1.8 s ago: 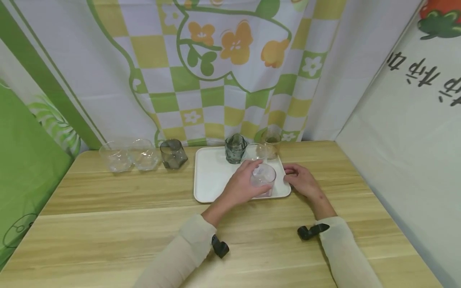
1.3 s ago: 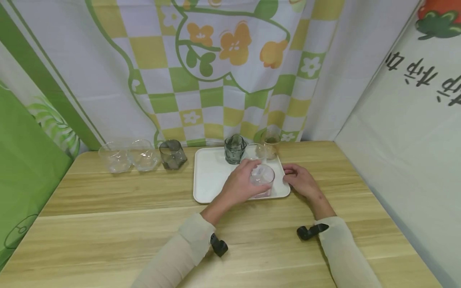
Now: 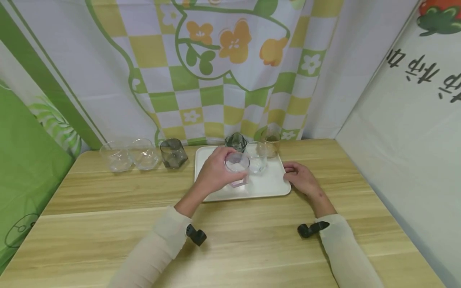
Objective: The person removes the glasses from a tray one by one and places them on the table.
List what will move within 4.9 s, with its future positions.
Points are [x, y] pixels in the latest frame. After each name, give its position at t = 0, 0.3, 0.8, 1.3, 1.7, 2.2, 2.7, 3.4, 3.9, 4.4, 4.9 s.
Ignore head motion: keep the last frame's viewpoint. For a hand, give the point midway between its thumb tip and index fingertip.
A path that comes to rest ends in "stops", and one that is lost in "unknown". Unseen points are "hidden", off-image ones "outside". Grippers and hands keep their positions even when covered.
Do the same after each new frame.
pink glass: [237, 170] [229, 163] [215, 157] [208, 155] [203, 154] [198, 153] [193, 152] [188, 150] [185, 152] stops
smoky gray faceted glass: [174, 154] [174, 154] [174, 154] [174, 154] [174, 154] [164, 149] [162, 147] [160, 145] stops
left hand: [244, 164] [235, 158] [221, 149] [213, 146] [208, 145] [202, 144] [196, 143] [194, 139] [189, 143] stops

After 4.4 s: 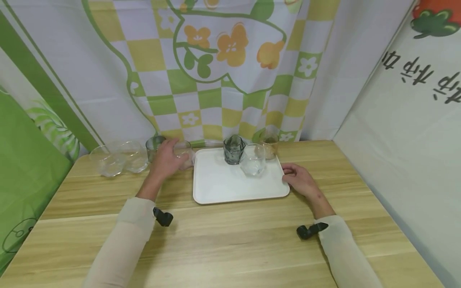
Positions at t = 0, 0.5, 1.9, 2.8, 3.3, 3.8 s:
left hand: [186, 146] [188, 146] [253, 153] [259, 152] [260, 156] [259, 159]

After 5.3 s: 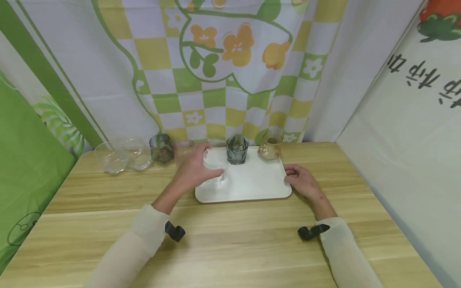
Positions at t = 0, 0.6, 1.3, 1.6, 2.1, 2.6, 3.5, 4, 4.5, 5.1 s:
clear faceted glass: [215, 164] [184, 166] [152, 166] [144, 167] [137, 169] [131, 173] stops
left hand: [221, 158] [190, 161] [157, 158] [151, 160] [139, 162] [136, 165] [135, 165] [151, 161] [194, 167] [231, 157]

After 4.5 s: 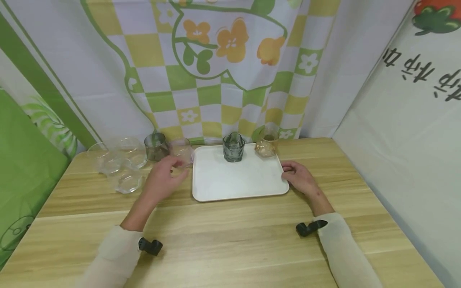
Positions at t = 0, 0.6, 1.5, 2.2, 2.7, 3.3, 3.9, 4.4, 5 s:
dark green patterned glass: [233, 147] [233, 147] [234, 147] [235, 147] [234, 148] [231, 153] [217, 160] [202, 167] [173, 172]
left hand: [190, 166] [228, 155] [237, 141] [237, 142] [237, 143] [235, 150] [222, 157] [207, 164] [177, 169]

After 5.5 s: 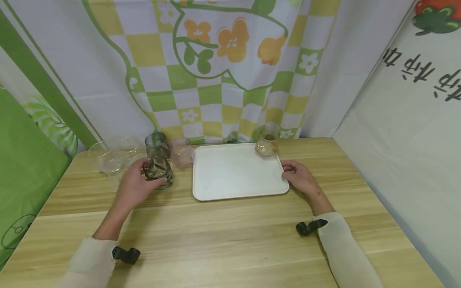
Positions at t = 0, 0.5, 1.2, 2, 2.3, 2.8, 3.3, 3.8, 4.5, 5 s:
left hand: [163, 169] [159, 168] [153, 168] [159, 165] [173, 161] [211, 164] [239, 163] [254, 152] [266, 140] [270, 139]

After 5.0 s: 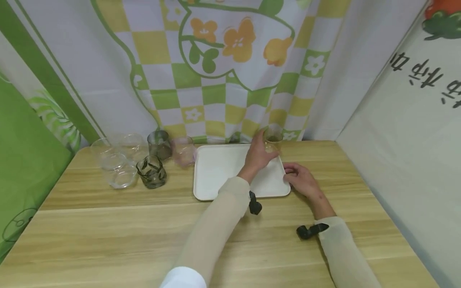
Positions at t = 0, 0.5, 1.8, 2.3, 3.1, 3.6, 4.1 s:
amber glass: [272, 143] [270, 146] [258, 160] [248, 163] [213, 162] [192, 161] [185, 163]
left hand: [273, 140] [272, 144] [263, 154] [254, 158] [220, 156] [200, 155] [192, 158]

